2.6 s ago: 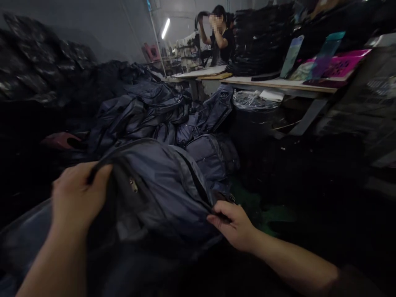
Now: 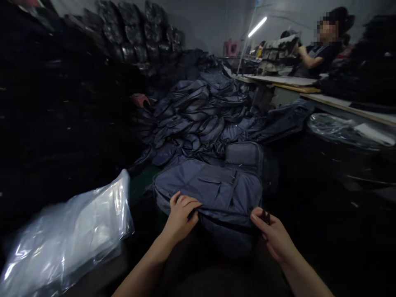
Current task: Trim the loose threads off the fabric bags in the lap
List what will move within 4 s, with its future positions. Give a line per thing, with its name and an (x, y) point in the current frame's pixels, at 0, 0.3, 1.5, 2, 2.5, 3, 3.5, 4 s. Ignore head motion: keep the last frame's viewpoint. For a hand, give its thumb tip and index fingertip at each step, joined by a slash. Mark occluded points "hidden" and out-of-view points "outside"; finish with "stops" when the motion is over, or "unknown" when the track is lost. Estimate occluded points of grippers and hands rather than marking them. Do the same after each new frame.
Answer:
black backpack with grey-blue lining: (210, 200) (209, 198) (213, 195) (210, 198) (214, 196) (217, 204) (217, 199) (218, 198)
small thread snips: (265, 217) (265, 221) (293, 208) (288, 218) (288, 210) (265, 174) (275, 166) (246, 162)
left hand: (196, 212)/(204, 206) (172, 204)/(178, 197) (207, 218)/(211, 211) (282, 226)/(260, 218) (284, 221)/(276, 226) (295, 273)/(281, 262) (291, 189)/(269, 196) (316, 233)/(297, 238)
right hand: (252, 215)/(255, 223) (251, 219)/(254, 227) (282, 207)/(286, 199) (275, 216)/(275, 215) (277, 207)/(276, 207) (259, 176)/(258, 174) (270, 168)/(263, 166) (244, 166)/(242, 166)

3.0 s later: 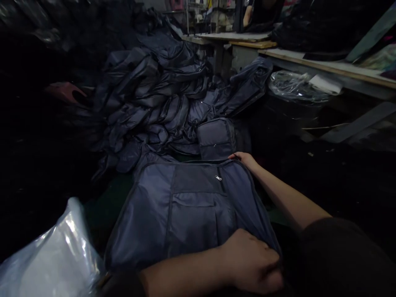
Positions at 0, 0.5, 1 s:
black backpack with grey-blue lining: (189, 219) (184, 220) (175, 239)
small thread snips: (236, 158) (244, 154) (209, 161)
left hand: (282, 285)/(266, 271) (266, 187)/(243, 195) (313, 293)/outside
right hand: (231, 162)/(230, 160) (239, 159)/(231, 157) (208, 166)/(205, 167)

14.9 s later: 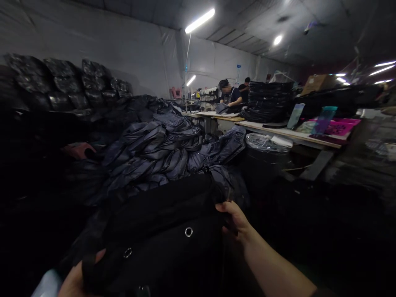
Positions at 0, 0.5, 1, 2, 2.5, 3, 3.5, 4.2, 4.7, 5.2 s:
black backpack with grey-blue lining: hidden (186, 260) (222, 263) (220, 289) (212, 291) (223, 296) (223, 296) outside (215, 296) (214, 292)
small thread snips: hidden (255, 220) (265, 224) (245, 234) (254, 257) (251, 259) (248, 260) (226, 255) (222, 247) (243, 241)

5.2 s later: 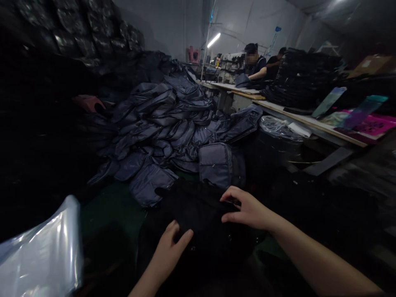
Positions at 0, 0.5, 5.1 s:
black backpack with grey-blue lining: (198, 233) (216, 220) (186, 176)
small thread snips: (234, 202) (280, 181) (264, 149)
left hand: (191, 231)/(192, 228) (203, 188)/(203, 190) (93, 72)/(117, 87)
right hand: (225, 221)/(224, 203) (278, 171)/(267, 178) (251, 149)/(249, 152)

